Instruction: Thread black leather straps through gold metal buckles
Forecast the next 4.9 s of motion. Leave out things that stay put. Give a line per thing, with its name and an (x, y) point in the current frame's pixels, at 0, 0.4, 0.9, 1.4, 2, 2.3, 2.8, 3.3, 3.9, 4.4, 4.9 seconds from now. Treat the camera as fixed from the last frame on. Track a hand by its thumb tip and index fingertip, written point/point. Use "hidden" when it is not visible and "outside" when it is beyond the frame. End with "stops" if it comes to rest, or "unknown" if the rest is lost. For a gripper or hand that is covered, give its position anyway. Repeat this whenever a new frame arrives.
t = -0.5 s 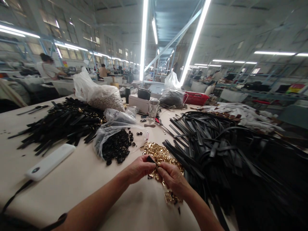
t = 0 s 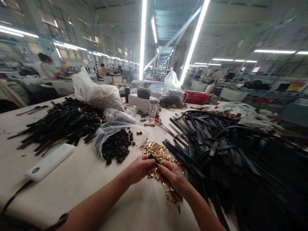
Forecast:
black leather strap: (154, 160) (154, 161) (153, 161) (153, 161) (152, 162) (152, 162) (155, 162) (160, 168) (159, 170) (159, 156) (164, 150)
left hand: (156, 160)/(156, 161) (157, 164)/(155, 164) (158, 163)/(154, 164) (158, 166)/(155, 163) (158, 167)/(153, 166) (159, 165)/(155, 167) (159, 165)/(155, 163) (161, 169)/(162, 160) (160, 168)/(157, 167) (157, 160)/(154, 160) (161, 164)/(159, 165)
right hand: (158, 165)/(160, 173) (158, 168)/(156, 176) (157, 167)/(157, 177) (158, 169)/(158, 177) (159, 170)/(161, 178) (159, 167)/(161, 176) (159, 165)/(163, 174) (160, 167)/(161, 176) (162, 167)/(164, 172) (156, 167)/(156, 163) (158, 163)/(154, 158)

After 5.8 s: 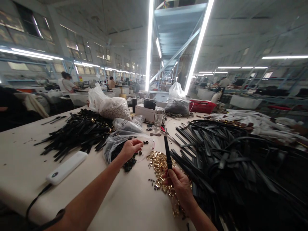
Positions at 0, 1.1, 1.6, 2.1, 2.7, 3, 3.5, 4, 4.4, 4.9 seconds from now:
black leather strap: (168, 155) (165, 159) (162, 161) (161, 165) (162, 161) (164, 159) (156, 163) (157, 161) (160, 159) (154, 164)
gold metal buckle: (170, 170) (166, 172) (165, 173) (164, 176) hidden hidden hidden (164, 171) stops
left hand: (143, 146)/(143, 147) (161, 167)/(158, 168) (164, 173)/(162, 168) (163, 178)/(162, 174) (163, 178)/(164, 176) (166, 175)/(164, 173) (160, 165)/(160, 169) (163, 169)/(164, 171) (164, 171)/(165, 171) (163, 172)/(163, 170)
right hand: (168, 170)/(166, 173) (165, 173)/(163, 177) (164, 175)/(162, 180) (165, 180)/(167, 187) (162, 180)/(161, 182) (166, 173)/(165, 177) (163, 175)/(162, 182) (164, 176)/(164, 183) (164, 175)/(163, 181) (164, 177)/(168, 186)

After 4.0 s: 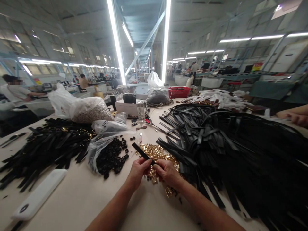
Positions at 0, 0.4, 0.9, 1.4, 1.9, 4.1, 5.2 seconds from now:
black leather strap: (143, 155) (146, 152) (141, 158) (135, 159) (139, 163) (38, 140) (162, 145)
left hand: (151, 160)/(153, 161) (152, 162)/(154, 161) (152, 163)/(152, 160) (150, 163)/(151, 160) (151, 165)/(152, 165) (54, 147)/(53, 146) (135, 154)/(135, 151)
right hand: (153, 166)/(155, 172) (153, 165)/(154, 171) (154, 166)/(158, 173) (152, 166)/(155, 172) (153, 169)/(158, 174) (156, 163)/(156, 168) (169, 152)/(165, 149)

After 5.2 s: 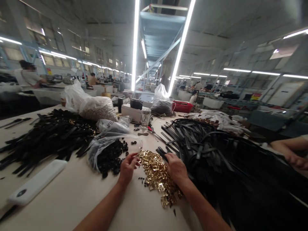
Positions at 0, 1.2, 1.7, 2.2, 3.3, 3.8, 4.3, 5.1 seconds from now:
black leather strap: (163, 155) (150, 167) (152, 173) (154, 175) (156, 173) (156, 178) (157, 174) (160, 172)
left hand: (137, 159)/(137, 156) (141, 159)/(140, 160) (145, 163)/(142, 162) (149, 166)/(146, 160) (148, 165)/(148, 166) (150, 168)/(149, 167) (150, 167)/(149, 166) (148, 165)/(148, 161)
right hand: (168, 163)/(165, 159) (160, 170)/(159, 176) (155, 176)/(153, 170) (154, 174)/(152, 169) (159, 173)/(158, 173) (159, 172)/(157, 175) (156, 174)/(155, 169) (159, 171)/(161, 176)

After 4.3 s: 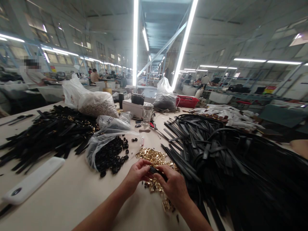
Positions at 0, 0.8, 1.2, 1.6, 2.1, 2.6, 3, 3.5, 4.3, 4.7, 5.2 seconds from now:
small black keeper loop: hidden hidden hidden (127, 156) (144, 164) (150, 168) (150, 168) (151, 174) (151, 171) stops
left hand: (151, 166)/(150, 165) (148, 163)/(149, 160) (126, 160)/(128, 156) (128, 159)/(128, 159) (146, 167)/(146, 161) (151, 172)/(150, 166) (150, 171)/(149, 166) (150, 176)/(150, 171) (150, 170)/(150, 167) (150, 169)/(149, 168) (151, 170)/(152, 169)
right hand: (157, 174)/(156, 169) (161, 171)/(163, 176) (161, 171)/(162, 175) (161, 171)/(161, 174) (158, 172)/(157, 174) (157, 173)/(157, 173) (157, 173)/(156, 173) (155, 176)/(156, 177) (156, 174)/(156, 175) stops

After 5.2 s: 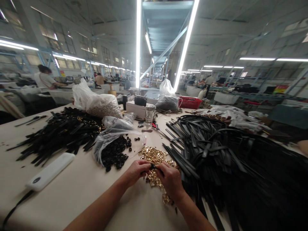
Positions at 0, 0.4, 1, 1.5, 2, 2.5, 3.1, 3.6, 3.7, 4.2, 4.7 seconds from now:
black leather strap: (157, 169) (157, 169) (157, 171) (157, 170) (156, 169) (167, 161) (163, 163) (158, 163) stops
gold metal buckle: hidden hidden hidden hidden hidden hidden (149, 174) (151, 165) (152, 165) (154, 169) (153, 167)
left hand: (152, 165)/(153, 165) (153, 168)/(153, 166) (153, 168)/(151, 174) (150, 164)/(147, 171) (151, 162)/(148, 169) (146, 166)/(146, 167) (151, 173)/(151, 173) (153, 165)/(151, 162) (154, 166)/(151, 165) (155, 171)/(152, 171) (153, 167)/(151, 167)
right hand: (156, 168)/(155, 170) (155, 170)/(155, 167) (155, 173)/(157, 172) (157, 172)/(157, 171) (154, 170)/(154, 167) (166, 162)/(166, 162) (163, 164)/(162, 163) (157, 165)/(156, 166) (156, 165)/(156, 165) (156, 165)/(155, 164) (154, 166)/(154, 163)

